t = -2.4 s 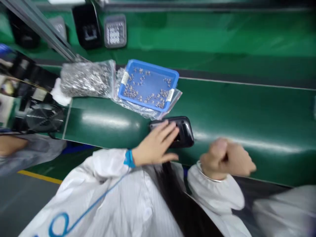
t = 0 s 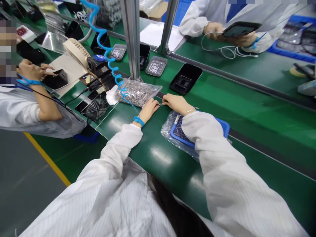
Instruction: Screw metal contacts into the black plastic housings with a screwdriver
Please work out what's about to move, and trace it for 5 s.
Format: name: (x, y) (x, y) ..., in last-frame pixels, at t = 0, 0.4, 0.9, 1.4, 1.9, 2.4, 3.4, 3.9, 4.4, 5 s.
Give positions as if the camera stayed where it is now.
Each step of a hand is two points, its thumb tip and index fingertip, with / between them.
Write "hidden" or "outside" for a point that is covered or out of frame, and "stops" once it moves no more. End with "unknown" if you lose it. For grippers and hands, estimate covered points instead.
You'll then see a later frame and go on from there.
black-handled screwdriver: (204, 124) (195, 111) (180, 113) (167, 114) (163, 105) (159, 106) (158, 96) (157, 91) (163, 97) (189, 119)
small bunch of metal contacts: hidden (157, 111) (154, 119) (155, 120) (150, 116) hidden hidden (141, 110) (141, 113) (164, 128)
left hand: (158, 107)/(159, 106) (158, 111)/(157, 113) (157, 119)/(159, 117) (157, 124)/(159, 120) (149, 118)/(153, 117) (135, 111)/(139, 108) (140, 113)/(140, 113) (142, 112)/(141, 113) (144, 113)/(143, 114) (168, 129)/(166, 129)
right hand: (163, 104)/(163, 101) (186, 114)/(184, 114) (171, 107)/(170, 107) (169, 117)/(166, 117) (161, 109)/(157, 104) (155, 109)/(156, 109) (150, 101)/(151, 101) (149, 95)/(148, 95) (162, 104)/(165, 102) (180, 118)/(179, 117)

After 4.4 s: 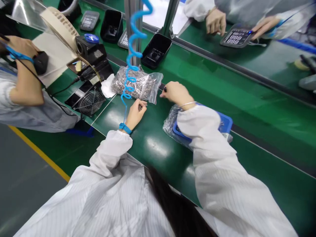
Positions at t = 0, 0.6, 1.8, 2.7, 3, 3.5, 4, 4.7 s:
black-handled screwdriver: (165, 90) (193, 115) (201, 114) (164, 127) (169, 126) (179, 123) (173, 127) (180, 127)
small bunch of metal contacts: (141, 107) (166, 124) (162, 121) (152, 110) (156, 112) (167, 121) stops
left hand: (145, 107)/(144, 108) (170, 125)/(168, 125) (165, 123)/(164, 123) (153, 105)/(151, 109) (158, 109)/(154, 111) (171, 120)/(168, 120) (169, 120)/(167, 120) (169, 122)/(167, 123)
right hand: (165, 98)/(167, 96) (184, 113)/(182, 112) (187, 114)/(185, 110) (158, 128)/(160, 124) (159, 129)/(157, 128) (170, 122)/(172, 120) (173, 123)/(171, 122) (170, 123)/(170, 125)

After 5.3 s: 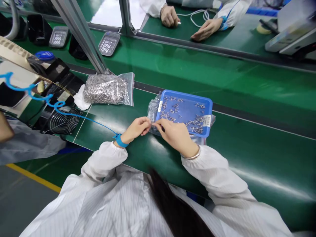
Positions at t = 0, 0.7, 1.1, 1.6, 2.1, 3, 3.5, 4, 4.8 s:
black-handled screwdriver: (163, 128) (197, 105) (196, 108) (206, 105) (214, 103) (289, 105) (283, 105) (252, 104) (248, 103)
blue tray of metal contacts: (184, 114) (184, 114) (184, 114) (183, 114) (183, 114) (235, 111) (228, 113) (208, 121) (201, 119)
empty clear plastic bag with label: (154, 109) (154, 109) (154, 109) (154, 109) (154, 109) (195, 118) (194, 119) (169, 114) (166, 116)
small bunch of metal contacts: (150, 124) (179, 104) (181, 103) hidden hidden hidden hidden hidden hidden
left hand: (152, 123)/(150, 125) (181, 107)/(177, 106) (179, 108)/(178, 111) (172, 105)/(175, 105) (157, 100)/(154, 98) (172, 100)/(169, 105) (176, 89)/(180, 96) (160, 70)/(175, 69) (172, 97)/(167, 94)
right hand: (154, 125)/(157, 125) (181, 103)/(179, 107) (191, 108)/(185, 105) (195, 101)/(201, 100) (207, 101)/(208, 101) (265, 102)/(264, 98) (259, 101)/(256, 99) (233, 101)/(230, 103) (230, 102)/(230, 102)

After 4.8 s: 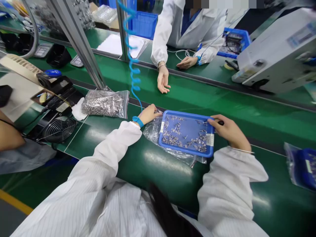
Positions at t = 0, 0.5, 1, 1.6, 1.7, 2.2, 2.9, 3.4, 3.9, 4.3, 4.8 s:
black-handled screwdriver: (221, 122) (260, 127) (263, 127) (255, 127) (259, 126) (240, 124) (196, 123) (187, 119) hidden hidden hidden
blue tray of metal contacts: (187, 134) (210, 129) (211, 130) (205, 133) (208, 132) (197, 131) (169, 129) stops
empty clear plastic bag with label: (156, 130) (180, 103) (208, 53) stops
empty clear plastic bag with label: (173, 150) (173, 150) (173, 150) (168, 122) (184, 93) (191, 66) (189, 63) stops
small bunch of metal contacts: hidden hidden hidden hidden hidden hidden hidden (177, 113) (181, 114) (183, 115) (178, 114)
left hand: (161, 114)/(157, 111) (164, 84)/(163, 86) (173, 73)/(170, 73) (163, 98)/(161, 98) (166, 78)/(163, 78) (176, 62)/(171, 62) (170, 114)/(172, 116) (177, 113)/(176, 116) (181, 110)/(173, 120) (182, 117)/(180, 117) (177, 114)/(174, 116)
right hand: (207, 121)/(208, 120) (239, 121)/(239, 122) (243, 120)/(238, 122) (237, 122)/(233, 121) (238, 121)/(233, 121) (225, 118)/(217, 120) (189, 119)/(189, 117) (177, 116)/(176, 115) (182, 115)/(181, 117) (185, 112)/(184, 121) (181, 113)/(180, 118)

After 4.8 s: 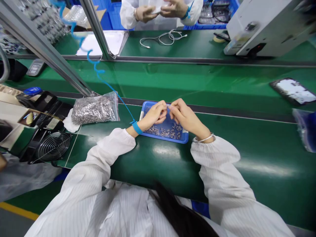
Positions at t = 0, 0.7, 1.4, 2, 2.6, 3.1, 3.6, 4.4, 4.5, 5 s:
black-handled screwdriver: hidden hidden hidden hidden (182, 114) (182, 113) (186, 113) (187, 130) (189, 113) (188, 132)
left hand: (167, 107)/(164, 110) (171, 110)/(171, 107) (165, 106)/(166, 105) (171, 106)/(170, 106) (171, 108)/(171, 106) (172, 107)/(170, 108) (172, 110)/(169, 111) stops

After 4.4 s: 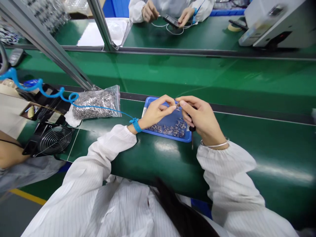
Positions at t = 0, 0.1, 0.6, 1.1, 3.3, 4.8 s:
black-handled screwdriver: (192, 130) (196, 111) (193, 131) (194, 112) hidden hidden
left hand: (178, 107)/(173, 108) (178, 105)/(171, 106) (179, 107)/(172, 107) (180, 108)/(178, 111) (171, 104)/(168, 111) unknown
right hand: (178, 102)/(176, 103) (179, 103)/(176, 102) (177, 103)/(180, 108) (182, 103)/(183, 106) (178, 110)/(167, 107) (185, 93)/(179, 99)

